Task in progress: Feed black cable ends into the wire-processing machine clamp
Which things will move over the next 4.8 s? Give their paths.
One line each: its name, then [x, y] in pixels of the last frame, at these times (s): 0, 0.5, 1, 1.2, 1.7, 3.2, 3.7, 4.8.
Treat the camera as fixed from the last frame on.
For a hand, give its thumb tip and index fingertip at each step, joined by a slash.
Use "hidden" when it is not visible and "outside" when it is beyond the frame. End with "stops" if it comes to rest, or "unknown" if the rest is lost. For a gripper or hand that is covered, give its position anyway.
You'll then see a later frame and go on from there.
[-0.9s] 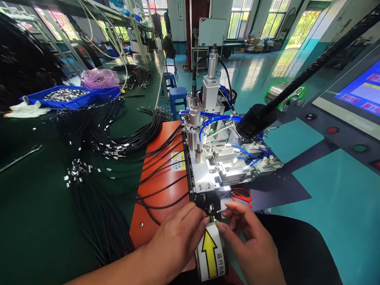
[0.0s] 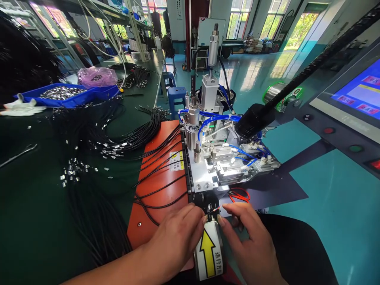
left hand: [204, 219]/[201, 229] [204, 219]/[201, 228] [202, 218]/[199, 229] [202, 218]/[199, 230] [203, 218]/[200, 229] [206, 222]/[200, 237] [206, 223]/[202, 239] [202, 220]/[201, 230]
right hand: [224, 218]/[222, 208] [223, 221]/[220, 209] [224, 225]/[219, 209] [224, 226]/[218, 208] [225, 224]/[221, 205] [219, 220]/[215, 221] [224, 205]/[222, 217] [221, 210]/[218, 211]

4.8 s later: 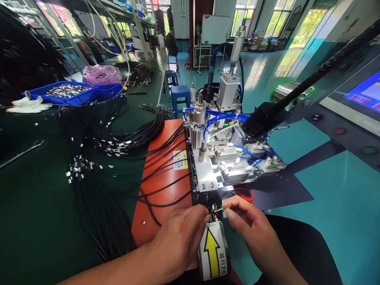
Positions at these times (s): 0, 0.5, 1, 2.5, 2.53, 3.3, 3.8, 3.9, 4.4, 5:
left hand: [206, 220]/[205, 230] [204, 222]/[203, 235] [206, 220]/[202, 234] [202, 217]/[210, 212] [202, 217]/[210, 212] [199, 216]/[209, 216] [198, 215]/[206, 217] stops
right hand: [225, 210]/[223, 212] [219, 213]/[218, 217] [216, 208]/[217, 218] [220, 202]/[220, 215] [220, 202]/[220, 215] [217, 199]/[217, 212] stops

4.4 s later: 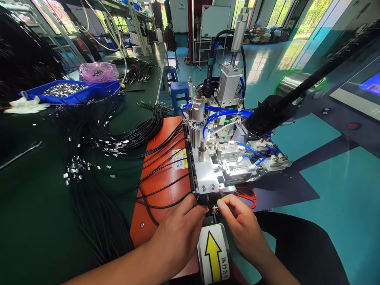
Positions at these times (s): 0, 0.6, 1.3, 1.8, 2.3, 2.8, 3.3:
right hand: [219, 201]/[218, 212] [219, 202]/[218, 213] [219, 202]/[218, 213] [216, 211]/[216, 225] [219, 209]/[219, 219] [223, 204]/[216, 204] [222, 205]/[219, 212]

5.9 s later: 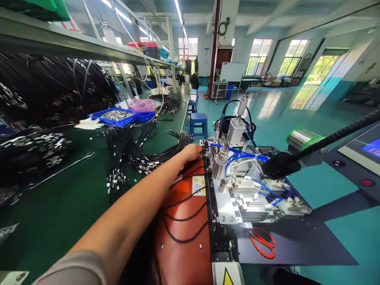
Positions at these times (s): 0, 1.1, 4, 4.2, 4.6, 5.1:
bunch of black cables: [185, 149] [187, 238] [149, 276] [159, 263] [179, 274] hidden
left hand: [204, 153]/[201, 149] [191, 246]/[172, 253] [140, 243]/[146, 245] [153, 226]/[151, 228] [171, 240]/[175, 240] [207, 277]/outside

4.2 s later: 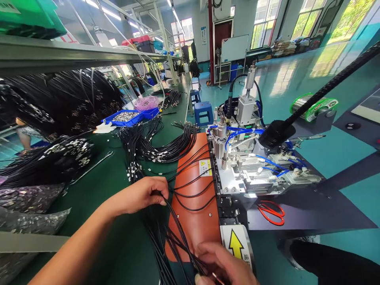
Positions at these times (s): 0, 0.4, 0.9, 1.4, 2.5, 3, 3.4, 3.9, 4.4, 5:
bunch of black cables: [176, 227] [191, 232] hidden hidden hidden hidden hidden hidden hidden hidden
black cable: hidden hidden [220, 234] [228, 215] stops
left hand: [167, 201]/[167, 203] [182, 209]/[186, 209] [214, 234]/[214, 249] [232, 216]/[231, 225] [229, 218]/[227, 225] [228, 219]/[227, 226] [227, 218]/[227, 224] [227, 218]/[228, 225] stops

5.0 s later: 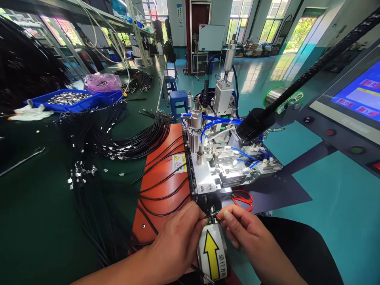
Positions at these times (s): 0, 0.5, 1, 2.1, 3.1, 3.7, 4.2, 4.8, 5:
left hand: [202, 222]/[205, 229] [203, 220]/[204, 230] [202, 222]/[205, 229] [202, 222]/[205, 230] [200, 223]/[209, 222] [195, 222]/[209, 213] stops
right hand: [223, 211]/[219, 225] [219, 215]/[215, 224] [223, 214]/[219, 223] [221, 209]/[223, 230] [218, 204]/[222, 220] [217, 203]/[219, 216] stops

